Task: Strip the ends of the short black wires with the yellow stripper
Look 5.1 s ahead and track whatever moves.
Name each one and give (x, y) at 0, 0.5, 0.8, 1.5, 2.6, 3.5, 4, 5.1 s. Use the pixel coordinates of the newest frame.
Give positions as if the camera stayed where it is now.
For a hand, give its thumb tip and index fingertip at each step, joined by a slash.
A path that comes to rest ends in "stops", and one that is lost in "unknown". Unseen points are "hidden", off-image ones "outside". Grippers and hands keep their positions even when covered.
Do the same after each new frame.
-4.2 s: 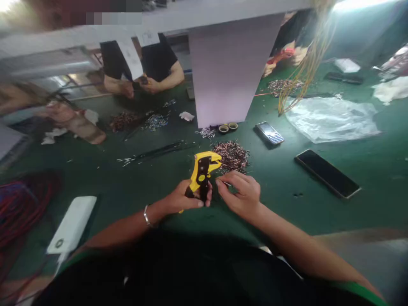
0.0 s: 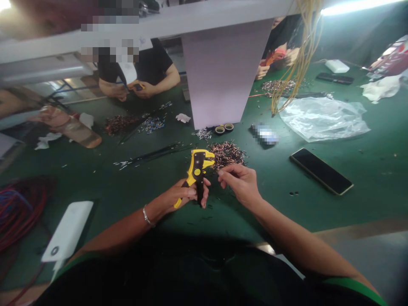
short black wire: (218, 171) (221, 171) (219, 175) (216, 179) (215, 179) (222, 166) stops
left hand: (195, 194)/(209, 185) (191, 205)/(210, 176) (193, 209)/(211, 180) (198, 212)/(211, 186) (205, 196)/(199, 193) (188, 204)/(208, 193) (189, 208)/(206, 197) (198, 207)/(202, 201)
right hand: (219, 172)/(221, 177) (224, 172)/(223, 177) (223, 176)/(219, 182) (220, 178)/(216, 187) (219, 179)/(217, 187) (225, 167)/(227, 170) stops

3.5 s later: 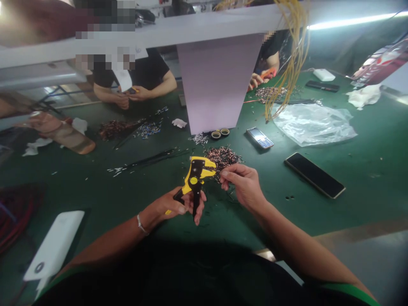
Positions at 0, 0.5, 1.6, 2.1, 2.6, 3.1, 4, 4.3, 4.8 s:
yellow and black wire stripper: (194, 180) (194, 182) (194, 182) (196, 184) (180, 169) (183, 169) (187, 171) (190, 176) (198, 185)
short black wire: (219, 173) (218, 173) (218, 173) (219, 173) (216, 177) (204, 194) (216, 179) (217, 180) (212, 186)
left hand: (185, 213)/(206, 200) (185, 217)/(203, 205) (195, 216)/(199, 209) (201, 215)/(195, 209) (191, 200)/(194, 187) (194, 195)/(191, 186) (193, 204)/(199, 187) (191, 214)/(202, 193) (201, 220)/(208, 202)
right hand: (222, 174)/(224, 176) (221, 175)/(223, 178) (221, 174)/(223, 177) (220, 173)/(222, 176) (218, 176)/(221, 180) (203, 197)/(205, 200) (215, 180)/(217, 187) (221, 181)/(220, 190) (215, 187)/(214, 195)

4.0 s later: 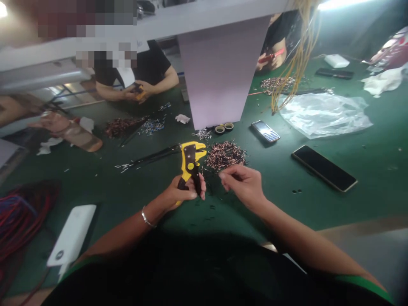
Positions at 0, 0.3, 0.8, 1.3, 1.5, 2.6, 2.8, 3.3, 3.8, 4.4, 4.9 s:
yellow and black wire stripper: (191, 166) (193, 171) (202, 179) (201, 180) (202, 181) (196, 170) (197, 170) (196, 172) (196, 173) (196, 176) (197, 177)
short black wire: (220, 173) (220, 174) (216, 180) (213, 183) (213, 183) (221, 164) (221, 163) (220, 165) (220, 166) stops
left hand: (197, 197)/(202, 182) (195, 207)/(206, 187) (205, 213)/(212, 196) (207, 208)/(206, 203) (208, 207)/(205, 201) (188, 191)/(208, 182) (186, 185)/(209, 183) (182, 176)/(208, 187) (184, 206)/(209, 185) (185, 210)/(209, 189) (187, 211)/(209, 191)
right hand: (219, 174)/(221, 181) (225, 175)/(224, 183) (219, 180)/(217, 189) (215, 185)/(215, 193) (216, 184)/(216, 193) (222, 166)/(222, 169) (224, 166)/(220, 166) (223, 169)/(218, 168) (225, 170)/(220, 165) (224, 171)/(222, 170) (224, 172)/(221, 172)

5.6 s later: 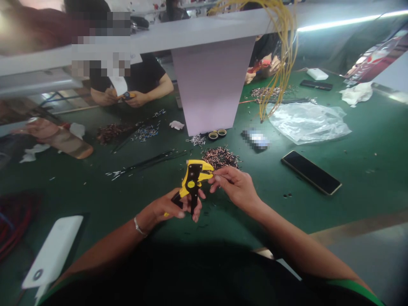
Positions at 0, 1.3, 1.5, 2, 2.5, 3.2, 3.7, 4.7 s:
yellow and black wire stripper: (191, 184) (193, 186) (193, 186) (194, 185) (179, 169) (184, 172) (179, 170) (193, 184)
short black wire: (214, 175) (216, 173) (216, 174) (217, 175) (209, 182) (201, 198) (205, 189) (206, 186)
left hand: (184, 218)/(205, 199) (197, 214)/(198, 208) (197, 215)/(198, 208) (199, 214)/(195, 208) (190, 196)/(191, 186) (193, 198)/(192, 190) (188, 198)/(190, 189) (195, 219)/(203, 199)
right hand: (216, 178)/(216, 178) (215, 175)/(216, 176) (215, 176)/(216, 176) (216, 177)/(217, 176) (211, 185)/(210, 185) (202, 200)/(200, 203) (205, 192)/(208, 194) (208, 186)/(206, 193)

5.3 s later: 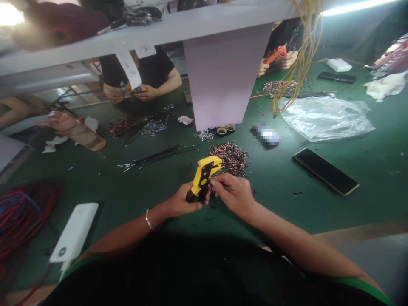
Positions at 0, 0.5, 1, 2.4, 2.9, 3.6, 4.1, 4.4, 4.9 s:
yellow and black wire stripper: (203, 178) (204, 178) (205, 178) (203, 172) (198, 171) (203, 181) (201, 192) stops
short black wire: (211, 180) (212, 179) (213, 181) (216, 176) (219, 161) (196, 137) hidden hidden hidden
left hand: (205, 207)/(208, 198) (203, 204)/(205, 196) (202, 203)/(204, 195) (207, 198)/(206, 187) (200, 190)/(209, 186) (207, 200)/(213, 194) (208, 206)/(212, 201) (209, 208)/(214, 202) (206, 205)/(213, 198)
right hand: (214, 181)/(212, 189) (214, 181)/(211, 187) (215, 182)/(214, 189) (216, 176)/(216, 183) (219, 163)/(219, 164) (198, 135)/(197, 137) (165, 159)/(166, 161) (161, 162)/(163, 165) (157, 154)/(159, 157)

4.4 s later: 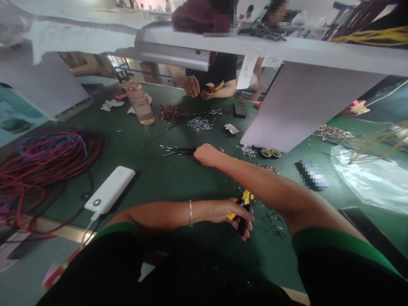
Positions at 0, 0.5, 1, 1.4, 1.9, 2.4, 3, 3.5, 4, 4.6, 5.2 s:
yellow and black wire stripper: (244, 206) (244, 202) (243, 200) (245, 182) (246, 174) (244, 174) (247, 174) (246, 170) (227, 149) (221, 145) (224, 148)
short black wire: hidden (194, 146) (196, 142) (243, 121) (319, 165) (298, 170) (295, 171) (295, 173) (264, 186) (238, 175) (229, 171)
left hand: (253, 221)/(252, 218) (251, 218)/(252, 213) (248, 213)/(250, 208) (244, 201)/(249, 198) (240, 184)/(251, 189) (238, 192)/(250, 189) (232, 195)/(251, 194) (229, 190)/(249, 188) (221, 166)/(234, 160) (218, 162)/(231, 155) (218, 167)/(232, 160)
right hand: (201, 156)/(199, 159) (204, 148)/(202, 150) (205, 142)/(203, 146) (244, 126)/(241, 126) (307, 173)/(311, 174) (289, 176)/(290, 177) (287, 180)/(289, 180) (287, 180)/(289, 181) (263, 186)/(263, 187) (239, 180)/(234, 181) (232, 181)/(227, 181)

